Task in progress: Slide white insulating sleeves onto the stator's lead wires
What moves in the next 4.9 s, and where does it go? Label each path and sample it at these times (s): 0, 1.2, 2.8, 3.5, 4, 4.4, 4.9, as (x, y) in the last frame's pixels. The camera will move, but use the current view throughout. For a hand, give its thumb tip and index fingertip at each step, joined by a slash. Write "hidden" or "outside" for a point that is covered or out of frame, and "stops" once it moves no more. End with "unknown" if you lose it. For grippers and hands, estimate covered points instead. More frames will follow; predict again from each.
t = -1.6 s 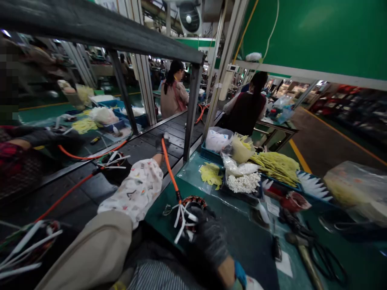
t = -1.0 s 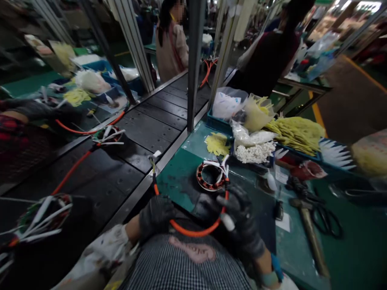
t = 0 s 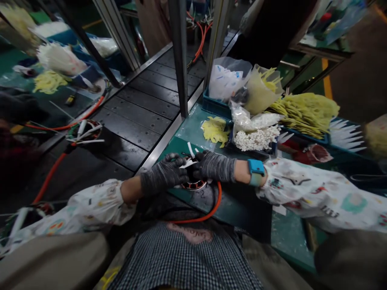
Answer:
curved yellow insulation piece: hidden hidden hidden hidden (197, 167) (199, 182) hidden
left hand: (181, 183)/(189, 181) (208, 162)/(211, 161) (181, 139)/(187, 136) (215, 132)/(214, 129) (188, 168)/(195, 163) (187, 192)/(197, 181) (168, 170)/(175, 165)
right hand: (194, 174)/(194, 177) (217, 189)/(208, 185) (210, 163)/(201, 163) (200, 175)/(196, 168) unknown

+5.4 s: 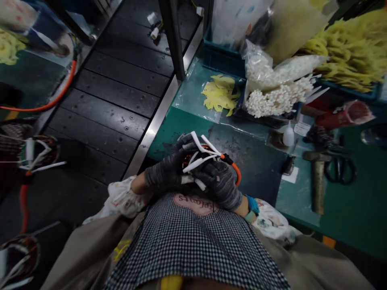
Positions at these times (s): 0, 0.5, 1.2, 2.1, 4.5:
copper-wound stator with orange cable: (199, 164) (201, 163) (205, 165) (218, 160) (205, 142)
left hand: (197, 179)/(201, 144) (198, 171)/(202, 144) (210, 180)/(202, 148) (216, 170)/(221, 144) (205, 159)/(206, 153)
right hand: (194, 179)/(187, 172) (211, 174)/(202, 167) (207, 172)/(206, 168) (220, 167)/(220, 157) (224, 195)/(218, 188)

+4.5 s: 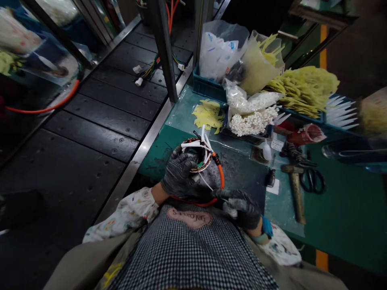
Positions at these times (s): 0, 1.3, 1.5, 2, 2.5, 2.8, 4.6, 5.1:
left hand: (197, 173)/(197, 168) (200, 170)/(195, 171) (200, 170)/(196, 170) (200, 170)/(201, 167) (189, 169)/(196, 167) (180, 166)/(192, 167) (192, 172)/(188, 165) (189, 171)/(192, 165)
right hand: (215, 210)/(209, 203) (201, 160)/(199, 158) (201, 162)/(198, 159) (202, 179)/(198, 181) (206, 149)/(209, 139) (197, 152)/(195, 141) unknown

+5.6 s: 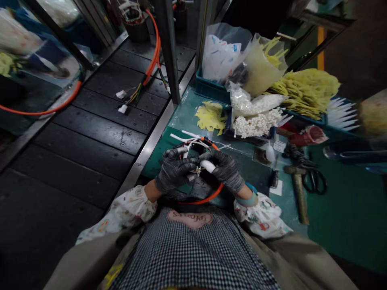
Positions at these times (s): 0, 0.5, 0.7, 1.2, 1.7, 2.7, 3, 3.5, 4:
copper-wound stator with orange cable: (197, 157) (197, 157) (197, 158) (197, 158) (196, 156) (200, 172) (202, 178) (216, 173) (223, 165)
small translucent glue bottle: (270, 153) (270, 153) (270, 153) (270, 153) (266, 151) (214, 194) (216, 192) (231, 185) (237, 175)
left hand: (193, 172)/(194, 167) (192, 172)/(193, 168) (194, 172)/(196, 168) (194, 172)/(193, 169) (193, 147)/(195, 137) unknown
right hand: (200, 162)/(197, 159) (199, 164)/(196, 161) (198, 176)/(195, 176) (221, 150)/(216, 149) (263, 153)/(269, 152) (205, 196)/(205, 183) (208, 192)/(207, 185) (226, 182)/(227, 176) (233, 173)/(233, 171)

